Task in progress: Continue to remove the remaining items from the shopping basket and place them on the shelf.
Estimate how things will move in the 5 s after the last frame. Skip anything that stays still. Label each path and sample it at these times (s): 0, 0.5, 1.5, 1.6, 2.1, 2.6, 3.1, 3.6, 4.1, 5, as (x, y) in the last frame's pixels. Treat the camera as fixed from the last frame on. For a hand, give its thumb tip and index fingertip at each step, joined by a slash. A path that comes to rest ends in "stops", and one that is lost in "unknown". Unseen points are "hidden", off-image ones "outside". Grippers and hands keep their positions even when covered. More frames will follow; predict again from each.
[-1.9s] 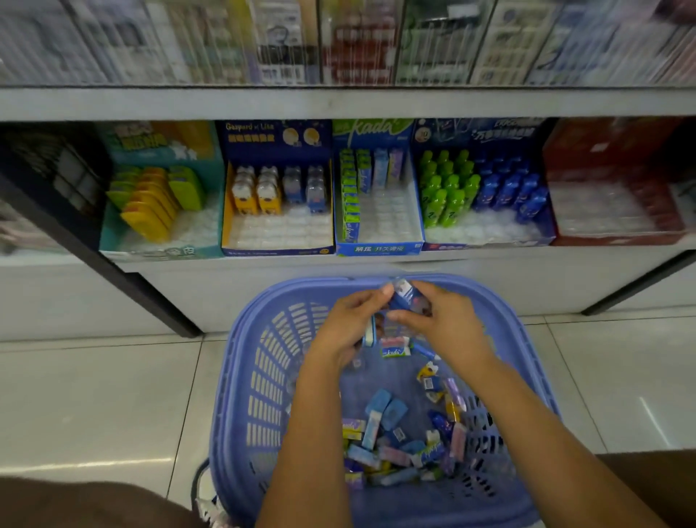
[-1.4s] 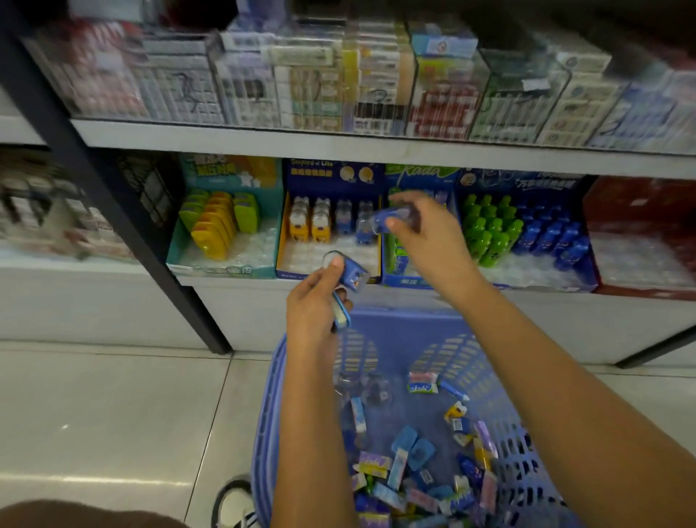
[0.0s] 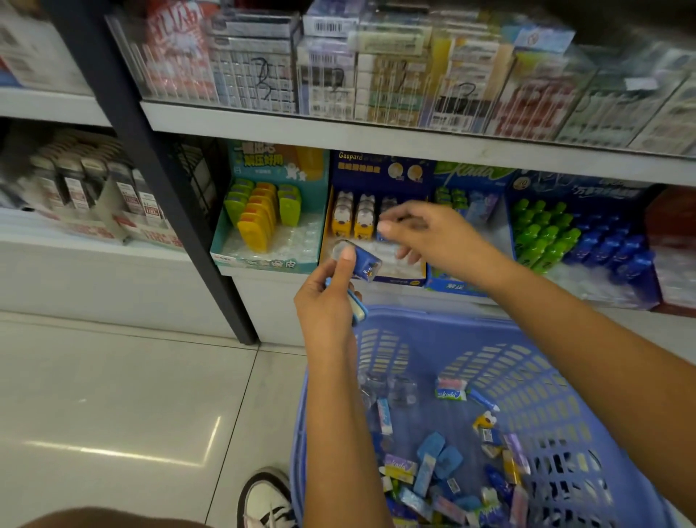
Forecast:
dark blue eraser with clear cap: (358, 260) (391, 252) (409, 237) (409, 238) (409, 239) hidden hidden hidden hidden hidden
flat light blue eraser case: (356, 306) (362, 294) (350, 294) (351, 296) (347, 289) (323, 218) (313, 200) (313, 201) (312, 204) (306, 208)
left hand: (350, 247)/(355, 260) (378, 244)/(378, 258) (333, 249)/(339, 278) (341, 256)/(338, 279) (330, 253)/(333, 268) (294, 218)/(295, 218) (337, 262)/(312, 246) stops
right hand: (375, 225)/(374, 217) (386, 251)/(378, 233) (408, 227)/(408, 216) (411, 228)/(408, 218) (414, 231)/(414, 221) (325, 226)/(325, 197) (317, 192)/(317, 188) (320, 185)/(324, 192) (309, 190)/(317, 193) (287, 193)/(299, 195)

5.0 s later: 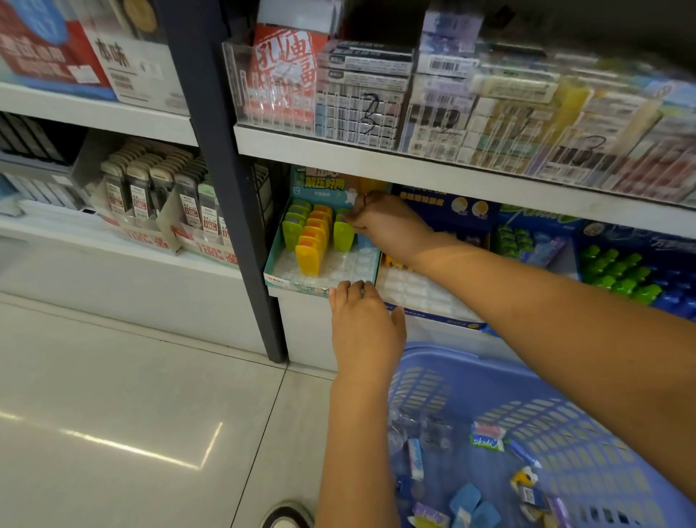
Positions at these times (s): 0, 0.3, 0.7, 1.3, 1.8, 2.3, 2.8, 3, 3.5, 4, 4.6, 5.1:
flat light blue eraser case: (484, 516) (484, 516) (484, 516) (483, 513) (530, 431) (540, 402) (458, 270) (379, 230) (366, 237) (363, 240) (364, 228) (364, 228)
flat light blue eraser case: (464, 499) (464, 499) (464, 499) (475, 493) (516, 435) (517, 409) (413, 328) (384, 324) (363, 319) (362, 316) (385, 265) (366, 250)
pink and blue Kada eraser: outside outside outside outside (471, 484) (472, 384) (369, 326) (344, 329) (329, 325) (324, 322) (328, 318) (317, 315)
left hand: (396, 298)/(368, 280) (397, 291)/(387, 276) (466, 498)/(456, 483) outside/(438, 514) (472, 480)/(470, 497) (514, 386)/(512, 394) (398, 307)/(394, 341) (370, 309)/(369, 335) (352, 304)/(355, 326) (346, 301)/(355, 299) (359, 299)/(356, 286) (335, 294)/(344, 289)
right hand: (345, 218)/(356, 220) (382, 237)/(385, 240) (502, 498)/(484, 486) (493, 519)/(469, 471) (533, 424)/(504, 424) (545, 392)/(514, 392) (461, 269)/(466, 250) (386, 223)/(382, 203) (370, 225)/(372, 221) (368, 234)/(362, 209) (385, 269)/(379, 254) (367, 251)/(360, 226)

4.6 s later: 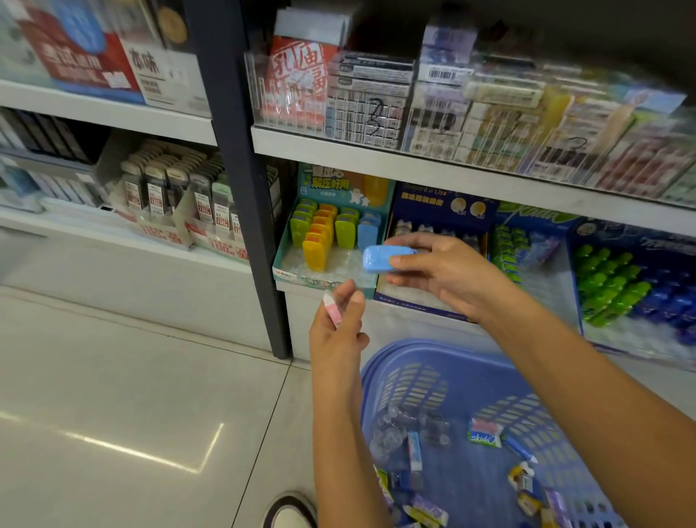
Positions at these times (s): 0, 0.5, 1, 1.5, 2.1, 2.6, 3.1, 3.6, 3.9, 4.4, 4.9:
flat light blue eraser case: (387, 258) (369, 245) stops
pink and blue Kada eraser: (333, 310) (322, 307) (326, 307) (343, 317) (516, 316) (525, 253) (520, 258) stops
pink and blue Kada eraser: (486, 427) (486, 427) (486, 427) (486, 427) (486, 427) (486, 427) (486, 427) (486, 427) (486, 427) (486, 427) (500, 433)
pink and blue Kada eraser: (414, 451) (414, 451) (414, 451) (414, 451) (414, 451) (414, 451) (414, 451) (414, 451) (414, 451) (414, 451) (440, 461)
left hand: (363, 289)/(360, 278) (341, 285)/(349, 281) (325, 291)/(350, 287) (329, 294)/(353, 293) (511, 304)/(538, 330) (573, 367)/(550, 311) (573, 356)/(566, 328) (436, 515)/(425, 487) (408, 481)/(399, 470) (412, 451)/(397, 447) (443, 462)/(445, 469)
right hand: (388, 262)/(382, 248) (371, 246)/(364, 223) (367, 241)/(367, 228) (375, 236)/(368, 224) (555, 326)/(543, 306) (549, 249)/(547, 243) (549, 252)/(548, 243) (500, 452)/(488, 418) (482, 448)/(478, 412) (481, 458)/(478, 420) (480, 438)/(496, 437)

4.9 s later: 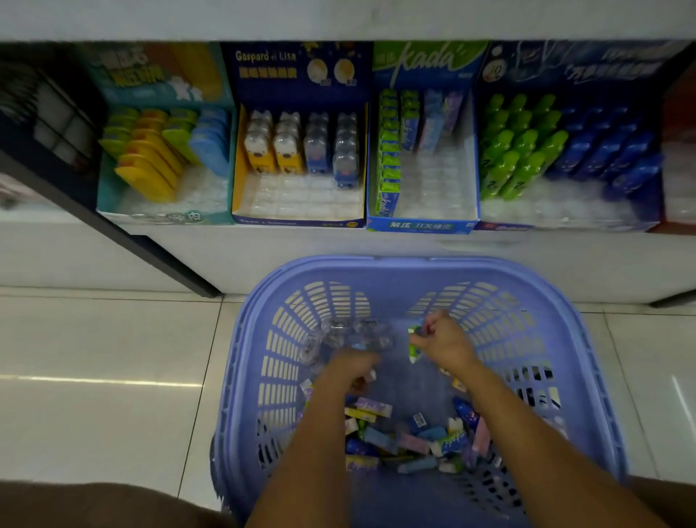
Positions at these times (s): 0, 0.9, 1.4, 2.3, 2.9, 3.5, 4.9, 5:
pink and blue Kada eraser: (430, 327) (426, 212) (433, 133) (431, 141) stops
green and blue Kada eraser: (414, 344) (386, 224) (373, 222) (413, 224) (412, 137) (408, 141) stops
pink and blue Kada eraser: (367, 365) (367, 248) (356, 246) (385, 251) (351, 236) (365, 207) (430, 155) (430, 155)
left hand: (373, 363)/(372, 370) (393, 248)/(387, 263) (379, 242)/(363, 262) (413, 248)/(395, 263) (339, 231)/(351, 226) (367, 223)/(362, 193) (412, 202)/(426, 189) (417, 245)/(427, 248)
right hand: (410, 335)/(426, 331) (425, 200)/(418, 188) (438, 120)/(435, 104) (416, 205)/(410, 196) (418, 119)/(414, 111) (416, 125)/(414, 105) (427, 211)/(444, 204) (431, 296)/(443, 290)

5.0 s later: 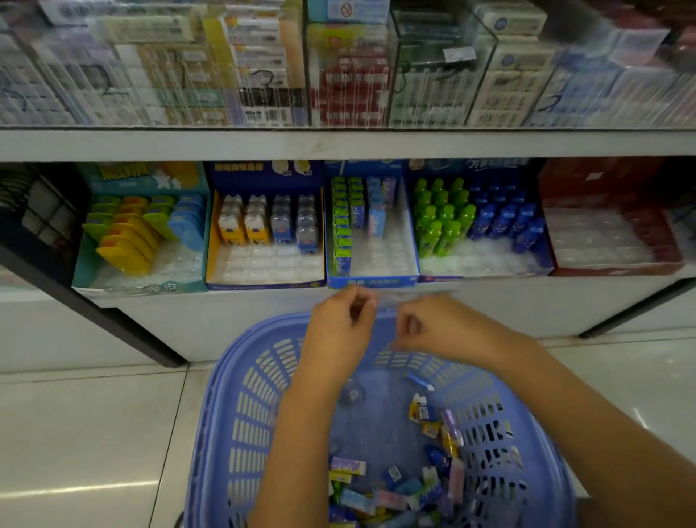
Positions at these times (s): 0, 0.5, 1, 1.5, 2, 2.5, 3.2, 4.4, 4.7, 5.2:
dark blue eraser with clear cap: (427, 414) hidden hidden hidden (395, 327) (345, 290) (274, 237) (281, 241) stops
yellow eraser with white cap: (416, 407) (415, 410) (413, 411) (380, 377) (353, 335) (283, 302) (201, 289) (251, 231) (254, 238) (254, 242)
yellow eraser with white cap: (431, 429) hidden hidden hidden (347, 350) (254, 308) (163, 308) (201, 308) (201, 302) (223, 298)
left hand: (372, 298)/(380, 300) (367, 478)/(361, 459) (360, 443)/(357, 443) (377, 366)/(399, 380) (352, 325)/(368, 319) (272, 290)/(286, 283) (186, 280)/(197, 273) (191, 284)/(217, 280) (164, 284)/(212, 280) (195, 280)/(233, 298)
right hand: (389, 342)/(399, 336) (417, 417)/(405, 397) (425, 423)/(417, 413) (371, 400)/(377, 382) (353, 337)/(357, 299) (356, 315)/(317, 281) (280, 231)/(271, 213) (247, 222)/(253, 211) (249, 236)/(254, 227) (255, 244)/(249, 221)

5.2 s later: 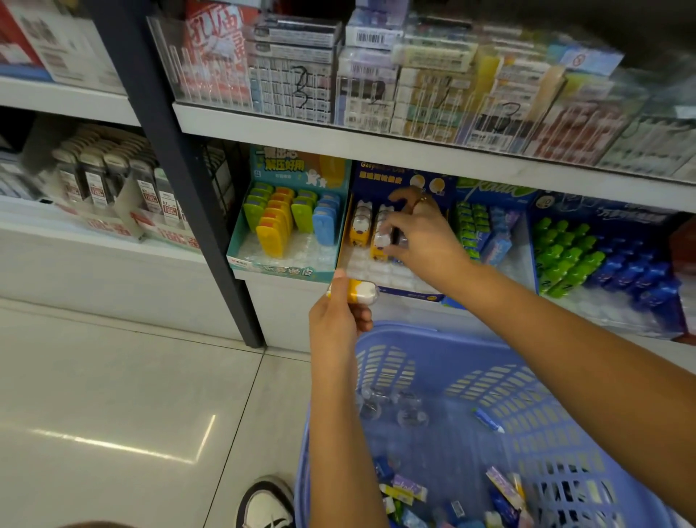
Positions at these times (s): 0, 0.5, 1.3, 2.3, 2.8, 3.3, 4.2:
yellow eraser with white cap: (355, 292) (368, 258) (357, 240) stops
purple and yellow Kada eraser: (503, 488) (503, 488) (503, 488) (492, 483) (485, 440) (552, 345) (517, 228)
purple and yellow Kada eraser: (409, 487) (409, 487) (409, 487) (409, 487) (419, 480) (496, 400) (514, 324)
purple and yellow Kada eraser: (396, 494) (396, 494) (396, 494) hidden hidden (499, 375) (507, 293)
left hand: (338, 271)/(367, 294) (343, 256)/(385, 276) (395, 295)/(377, 272) (402, 476)/(399, 459) (409, 492)/(400, 454) (500, 387)/(503, 400) (505, 296)/(522, 316)
right hand: (385, 249)/(382, 227) (383, 257)/(379, 243) (368, 225)/(364, 222) (494, 493)/(493, 479) (474, 430)/(474, 432) (552, 334)/(547, 331) (516, 217)/(512, 215)

